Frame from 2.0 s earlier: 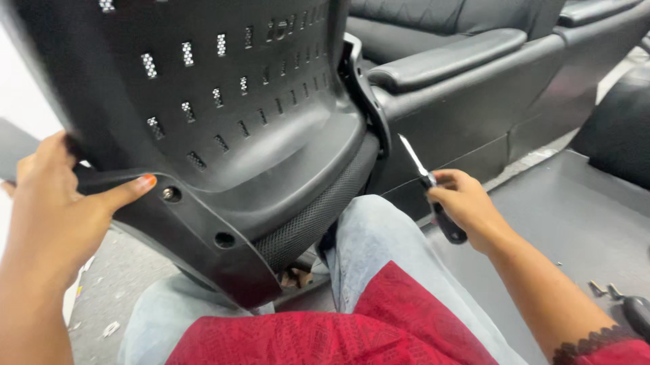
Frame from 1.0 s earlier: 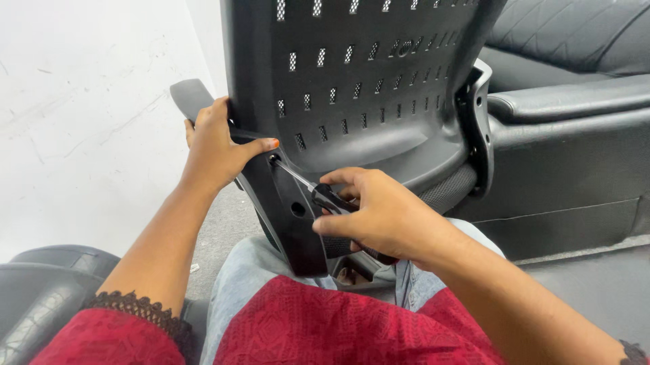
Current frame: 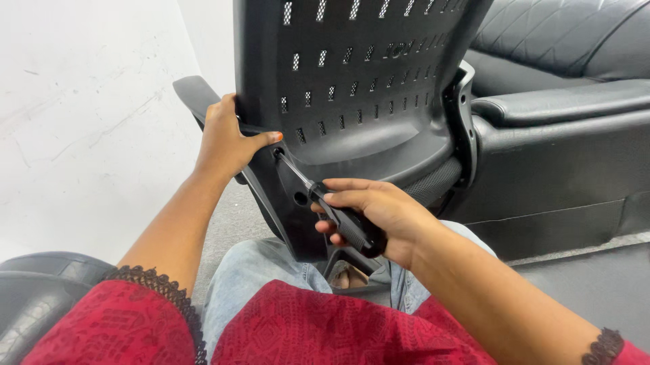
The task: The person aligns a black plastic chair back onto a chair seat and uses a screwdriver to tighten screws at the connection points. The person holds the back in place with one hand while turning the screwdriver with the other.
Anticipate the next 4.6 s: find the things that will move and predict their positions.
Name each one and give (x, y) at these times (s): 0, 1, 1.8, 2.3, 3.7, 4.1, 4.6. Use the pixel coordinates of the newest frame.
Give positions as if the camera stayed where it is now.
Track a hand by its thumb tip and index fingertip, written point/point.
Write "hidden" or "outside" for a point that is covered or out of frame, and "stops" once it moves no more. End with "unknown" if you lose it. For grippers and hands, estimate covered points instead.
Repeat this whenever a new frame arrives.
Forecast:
black-handled screwdriver: (330, 205) (339, 181) (339, 196) (339, 193) (351, 189) (354, 190) (359, 185)
left hand: (280, 139)/(244, 101) (287, 141)/(240, 104) (285, 146)/(246, 113) (281, 151)/(239, 106) (289, 153)/(253, 119) (293, 146)/(259, 120) (293, 145)/(256, 121)
right hand: (329, 192)/(319, 189) (344, 199)/(340, 166) (344, 219)/(341, 181) (339, 210)/(335, 184) (353, 201)/(351, 179) (361, 213)/(356, 177) (373, 215)/(364, 181)

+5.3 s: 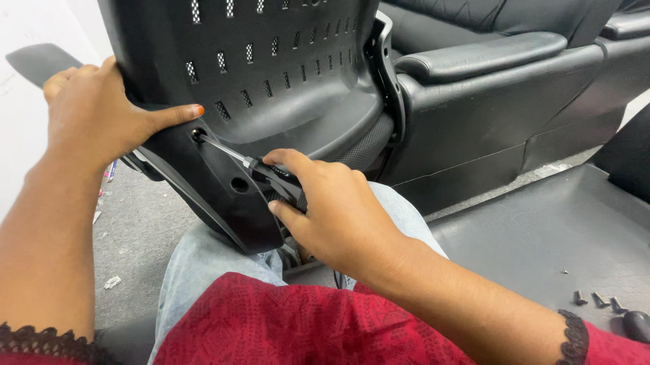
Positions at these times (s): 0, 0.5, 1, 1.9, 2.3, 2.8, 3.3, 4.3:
left hand: (197, 121)/(147, 88) (199, 117)/(148, 86) (191, 82)/(147, 85) (191, 88)/(140, 85) (192, 87)/(138, 83) (187, 90)/(137, 92) (179, 97)/(145, 90) (189, 91)/(149, 85)
right hand: (275, 206)/(269, 162) (261, 202)/(260, 178) (280, 217)/(278, 170) (259, 216)/(268, 188) (278, 194)/(280, 165) (264, 215)/(273, 186) (271, 193)/(269, 171) (275, 187)/(267, 158)

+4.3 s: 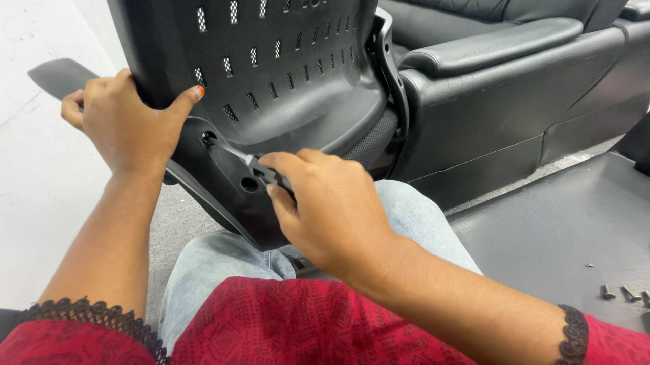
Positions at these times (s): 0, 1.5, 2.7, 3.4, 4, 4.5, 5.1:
left hand: (194, 101)/(157, 98) (196, 98)/(157, 101) (184, 98)/(142, 95) (175, 118)/(100, 90) (179, 106)/(110, 120) stops
right hand: (276, 189)/(268, 162) (283, 207)/(281, 172) (280, 175)/(278, 161) (292, 203)/(279, 156) (290, 203)/(274, 158) (279, 203)/(274, 158) (287, 174)/(283, 164)

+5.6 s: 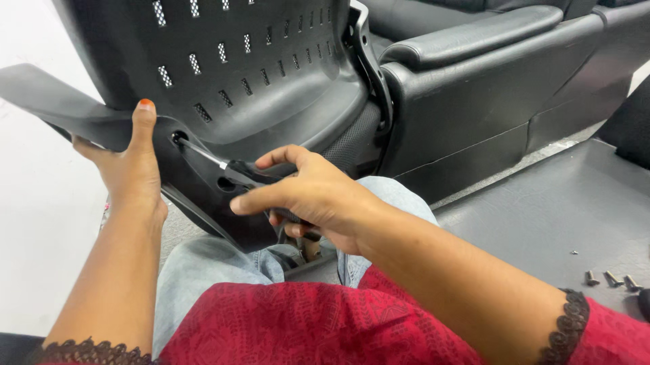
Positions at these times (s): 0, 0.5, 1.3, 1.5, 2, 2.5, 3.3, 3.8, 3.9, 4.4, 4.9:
black-handled screwdriver: (246, 175) (235, 187) (239, 177) (238, 172) (243, 174) (243, 173) (244, 176) (243, 176) (243, 176) (243, 177) (244, 170)
small metal screw: (179, 138) (169, 140) (164, 140) (164, 135) (174, 136) (176, 136) (174, 137) stops
left hand: (152, 109)/(74, 124) (149, 110)/(76, 127) (154, 108)/(48, 124) (160, 110)/(26, 69) (168, 138)/(118, 96) (175, 135)/(91, 92) (180, 131)/(107, 94) (178, 129)/(111, 96) (179, 129)/(115, 94) (175, 130)/(105, 95) (173, 132)/(105, 99)
right hand: (247, 198)/(254, 177) (238, 203)/(234, 171) (251, 215)/(244, 167) (253, 213)/(244, 165) (259, 211)/(247, 165) (262, 210)/(248, 162) (263, 213)/(248, 164) (262, 214)/(248, 165) (262, 214)/(248, 165) (262, 214)/(249, 166) (256, 192)/(252, 160)

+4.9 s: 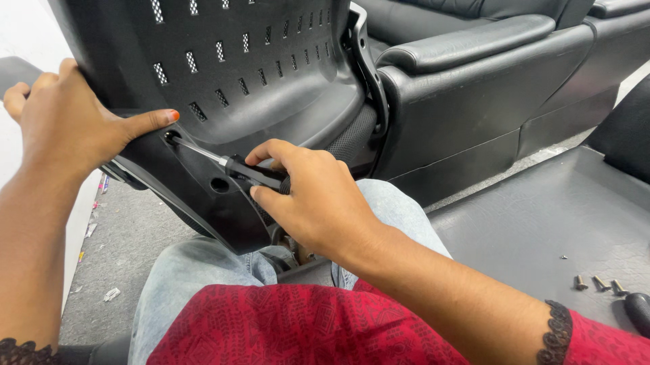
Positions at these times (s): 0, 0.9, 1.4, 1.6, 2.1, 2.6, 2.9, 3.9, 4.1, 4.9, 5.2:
black-handled screwdriver: (246, 172) (240, 171) (238, 179) (232, 177) (235, 177) (241, 165) (240, 167) (235, 164) (237, 163) (235, 182) (234, 180)
small metal screw: (172, 138) (161, 140) (156, 139) (155, 139) (153, 141) (152, 140) (155, 141) (151, 143) (155, 143) (157, 139) (150, 142)
left hand: (172, 132)/(103, 97) (175, 124)/(120, 88) (173, 122)/(102, 85) (173, 122)/(99, 85) (173, 124)/(101, 88) (176, 123)/(101, 88) (176, 122)/(97, 90) (176, 124)/(100, 92) (177, 125)/(101, 92) (176, 122)/(100, 88) (173, 123)/(97, 87)
right hand: (257, 195)/(253, 163) (256, 198)/(252, 158) (241, 167)/(237, 172) (237, 211)/(245, 166) (247, 166)/(243, 170) (258, 191)/(255, 155) (249, 175)/(257, 165) (248, 167)/(253, 155) (244, 178)/(261, 156) (243, 193)/(254, 189) (252, 205)/(254, 169)

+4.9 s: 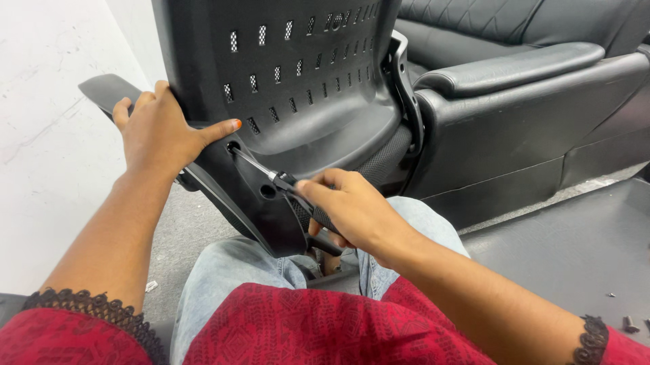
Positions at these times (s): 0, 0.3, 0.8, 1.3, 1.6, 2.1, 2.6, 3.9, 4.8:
left hand: (241, 133)/(183, 103) (238, 134)/(181, 103) (233, 145)/(191, 105) (231, 142)/(185, 105) (231, 142)/(185, 105) (232, 142)/(187, 106) (232, 142)/(185, 107) (241, 140)/(182, 108) (242, 142)/(190, 112)
right hand: (299, 196)/(305, 194) (306, 207)/(310, 177) (296, 200)/(303, 180) (300, 188)/(299, 183) (299, 206)/(308, 189) (300, 197)/(297, 172) (293, 209)/(300, 187) (302, 203)/(302, 175) (304, 212)/(307, 181)

